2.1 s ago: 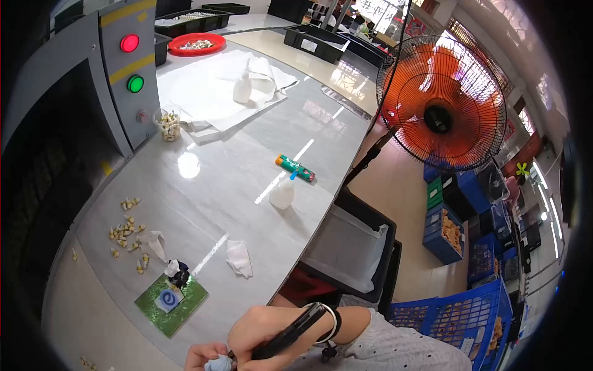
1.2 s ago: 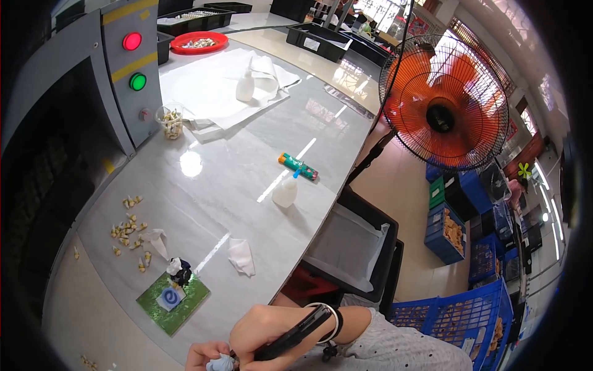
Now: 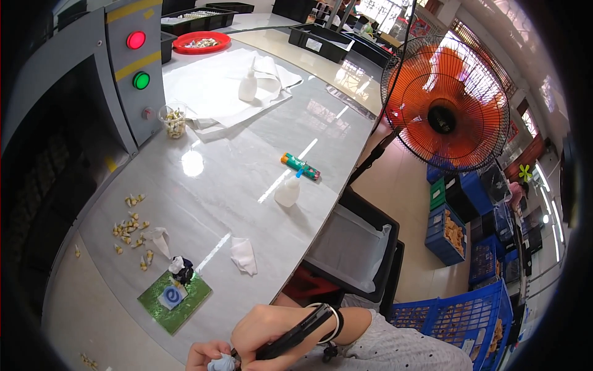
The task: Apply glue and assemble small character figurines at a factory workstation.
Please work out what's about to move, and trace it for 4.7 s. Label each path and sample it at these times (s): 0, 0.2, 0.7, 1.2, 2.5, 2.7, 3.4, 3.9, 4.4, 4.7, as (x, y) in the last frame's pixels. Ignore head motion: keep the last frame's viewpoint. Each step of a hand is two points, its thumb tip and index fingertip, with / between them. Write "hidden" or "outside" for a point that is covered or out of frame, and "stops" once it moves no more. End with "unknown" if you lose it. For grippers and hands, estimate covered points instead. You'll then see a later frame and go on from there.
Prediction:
blue-haired figurine: (222, 365) (224, 368) (212, 359) (207, 370) hidden hidden hidden hidden hidden hidden
black utility knife: (293, 339) (294, 340) (306, 283) (251, 248) stops
left hand: outside/(216, 352) outside/(218, 354) outside/(206, 337) outside/(193, 349) outside/(143, 357) outside/(145, 359) outside/(139, 358) stops

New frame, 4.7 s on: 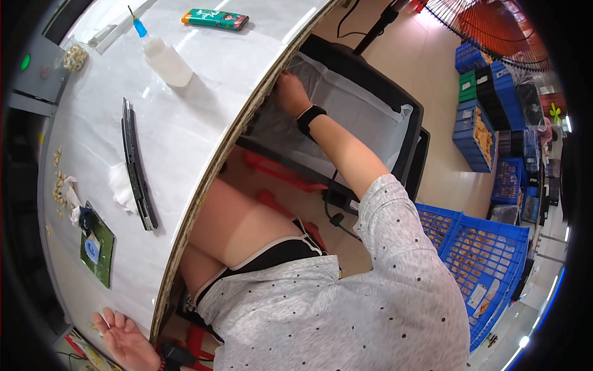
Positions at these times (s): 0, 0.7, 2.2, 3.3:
glue bottle with blue needle tip: (167, 61) (167, 61) (167, 61) (234, 106)
left hand: (106, 336)/(97, 320) (105, 333)/(99, 319) (36, 299)/(31, 288) unknown
right hand: (269, 86)/(270, 80) (275, 78)/(273, 70) (287, 37)/outside (196, 114)/(209, 81)

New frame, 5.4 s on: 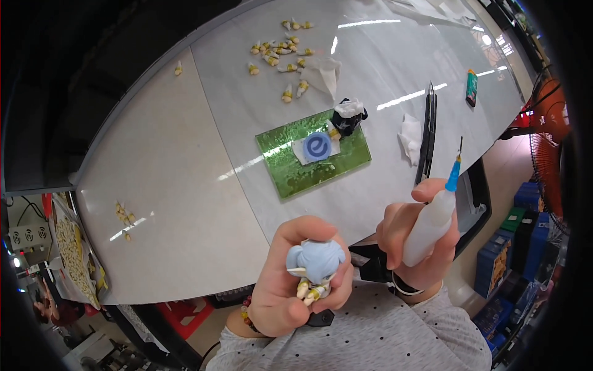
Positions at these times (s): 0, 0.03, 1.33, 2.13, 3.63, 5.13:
blue-haired figurine: (315, 268) (314, 268) (310, 288) (323, 257) (307, 288) (323, 284)
glue bottle with blue needle tip: (430, 225) (429, 227) (461, 240) (462, 229) (457, 237) (453, 251)
left hand: (297, 313)/(330, 224) (295, 314)/(327, 224) (339, 337)/(299, 272) (341, 308)/(307, 215) (338, 340)/(301, 269) (350, 319)/(329, 259)
right hand: (468, 235)/(410, 184) (467, 236)/(411, 184) (472, 275)/(470, 219) (487, 243)/(463, 206) (481, 252)/(459, 218) (493, 261)/(445, 244)

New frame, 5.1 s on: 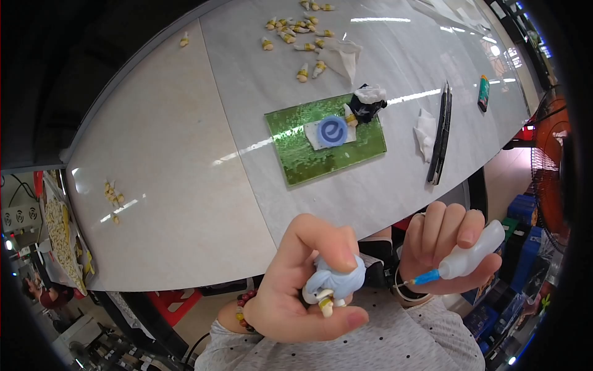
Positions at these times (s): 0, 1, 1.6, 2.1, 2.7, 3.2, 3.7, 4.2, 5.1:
blue-haired figurine: (333, 283) (334, 271) (317, 278) (325, 287) (333, 292) (340, 285) (355, 285) (361, 285) (357, 290)
black utility knife: (442, 134) (442, 134) (442, 134) (449, 135) (484, 256) (441, 273) (451, 271) (457, 267) (458, 272)
glue bottle with blue needle tip: (471, 253) (447, 279) (492, 118) (486, 112) stops
left hand: (359, 321)/(342, 256) (368, 316)/(337, 237) (289, 355)/(321, 240) (338, 352)/(324, 271) (366, 342)/(361, 287) (373, 330)/(370, 269) (375, 329)/(382, 273) (380, 329)/(391, 275) (381, 323)/(391, 284)
right hand: (503, 267)/(461, 246) (459, 316)/(421, 270) (494, 117)/(501, 105) (448, 131)/(449, 104) (518, 281)/(501, 242) (397, 299)/(399, 279) (399, 295)/(405, 284) (402, 293)/(412, 284) (399, 313)/(401, 293)

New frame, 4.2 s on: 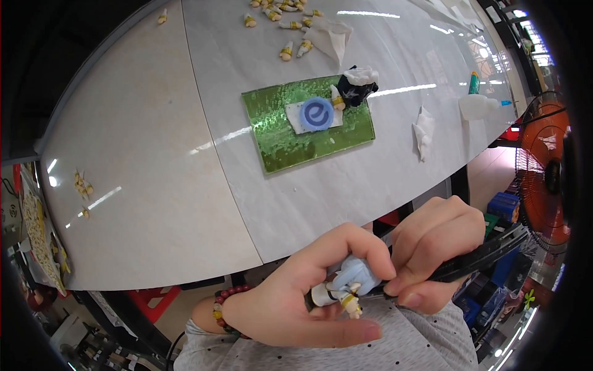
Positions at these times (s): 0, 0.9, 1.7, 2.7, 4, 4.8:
blue-haired figurine: (348, 285) (344, 290) (346, 288) (326, 282) (323, 265) (329, 247)
black utility knife: (457, 266) (459, 272) (457, 273) (425, 295) (453, 289) (446, 124)
left hand: (371, 331)/(381, 273) (372, 325)/(382, 283) (374, 331)/(385, 281) (337, 337)/(337, 249) (325, 322)/(328, 229) (330, 303)/(308, 231)
right hand: (394, 293)/(404, 283) (392, 315)/(393, 293) (392, 311)/(395, 291) (421, 321)/(409, 291) (454, 307)/(451, 284) (418, 257)/(418, 244)

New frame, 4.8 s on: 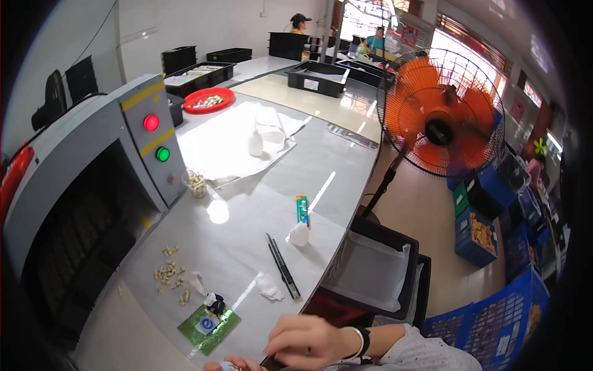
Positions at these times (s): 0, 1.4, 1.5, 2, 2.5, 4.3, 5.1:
left hand: outside/(216, 365) outside outside outside outside outside outside
right hand: (280, 353)/(271, 349) (316, 224)/(316, 223) (315, 226)/(316, 223) (349, 242)/(372, 247) outside outside/(300, 281) (296, 370)/(282, 322)

